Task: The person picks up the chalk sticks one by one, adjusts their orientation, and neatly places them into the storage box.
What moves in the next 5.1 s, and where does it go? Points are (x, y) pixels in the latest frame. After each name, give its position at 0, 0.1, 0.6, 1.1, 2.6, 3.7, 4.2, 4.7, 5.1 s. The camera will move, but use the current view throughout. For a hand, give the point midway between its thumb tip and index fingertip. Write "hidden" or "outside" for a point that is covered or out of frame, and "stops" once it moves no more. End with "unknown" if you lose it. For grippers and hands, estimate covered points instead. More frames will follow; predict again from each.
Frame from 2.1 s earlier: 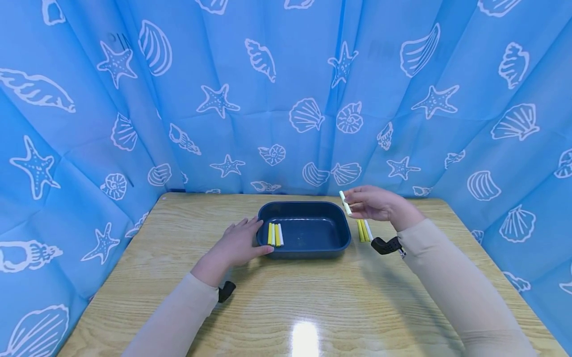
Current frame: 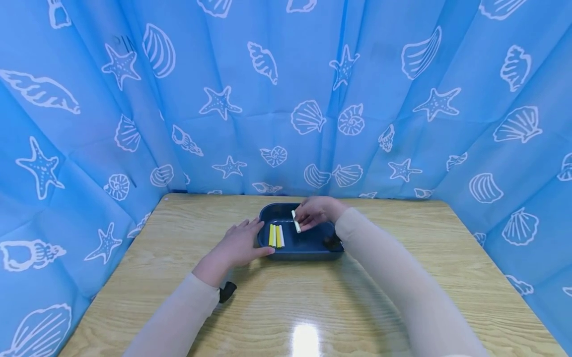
off-white chalk stick: (296, 221) (294, 224) (289, 229) (287, 233) stops
right hand: (292, 217) (291, 219) (285, 227) (283, 232) (305, 220) (331, 226) (348, 227) (364, 224) (369, 225)

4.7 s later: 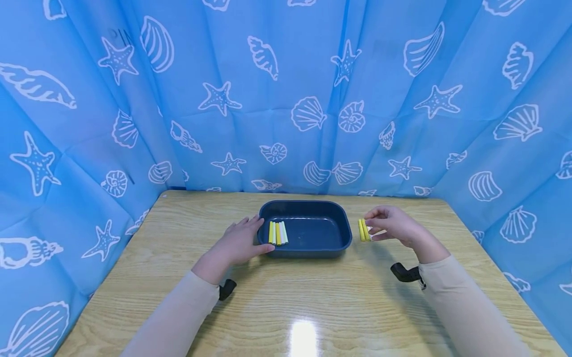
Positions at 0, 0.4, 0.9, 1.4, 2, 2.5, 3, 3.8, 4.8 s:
white chalk stick: (370, 232) (370, 232) (370, 232) (370, 229) (370, 230) (372, 231) (376, 232) (377, 228) (369, 213)
right hand: (364, 222) (369, 223) (370, 224) (368, 225) (367, 227) (369, 229) (371, 229) (373, 224) (365, 209)

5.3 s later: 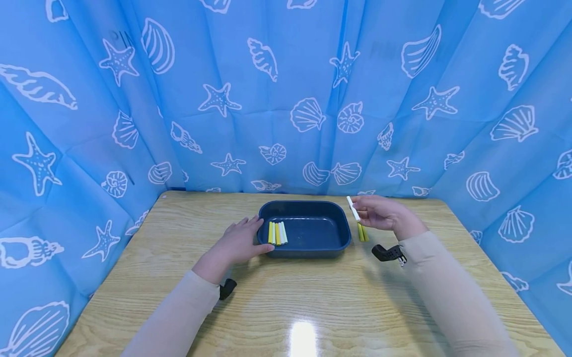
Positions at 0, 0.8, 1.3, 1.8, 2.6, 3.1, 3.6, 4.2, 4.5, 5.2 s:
white chalk stick: (353, 208) (330, 202) (316, 201) (301, 209) (293, 226) (290, 232) stops
right hand: (349, 205) (325, 198) (312, 196) (296, 205) (288, 224) (286, 230) (286, 230) (293, 220) (296, 217) (308, 215)

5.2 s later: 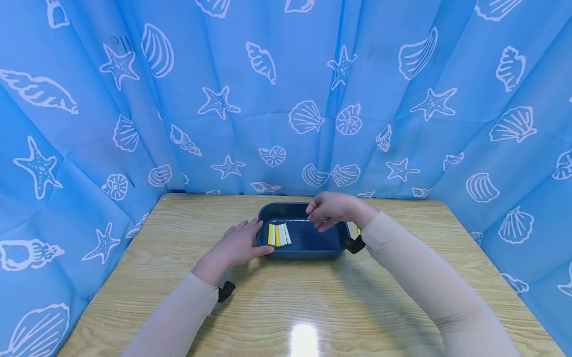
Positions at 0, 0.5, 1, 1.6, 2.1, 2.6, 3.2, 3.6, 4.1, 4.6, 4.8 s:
right hand: (307, 216) (318, 211) (331, 212) (346, 217) (357, 219) (361, 221) (363, 224) (363, 227) stops

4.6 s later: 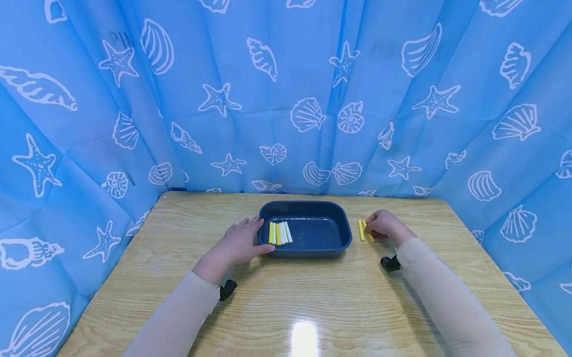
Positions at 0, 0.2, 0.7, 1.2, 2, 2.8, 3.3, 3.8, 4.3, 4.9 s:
yellow chalk stick: (368, 231) (369, 231) (372, 232) (374, 228) (370, 218) (350, 207) (335, 205) (322, 204) (310, 210) (301, 221)
right hand: (365, 229) (366, 229) (368, 230) (371, 226) (366, 215) (346, 204) (332, 202) (319, 200) (306, 208) (296, 218)

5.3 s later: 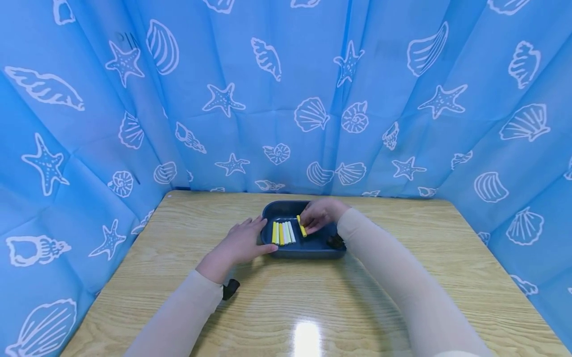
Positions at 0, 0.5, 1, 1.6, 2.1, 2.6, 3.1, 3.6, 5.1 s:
right hand: (298, 225) (294, 229) (294, 230) (299, 224) (307, 222) (323, 217) (341, 215) (356, 218) (363, 231)

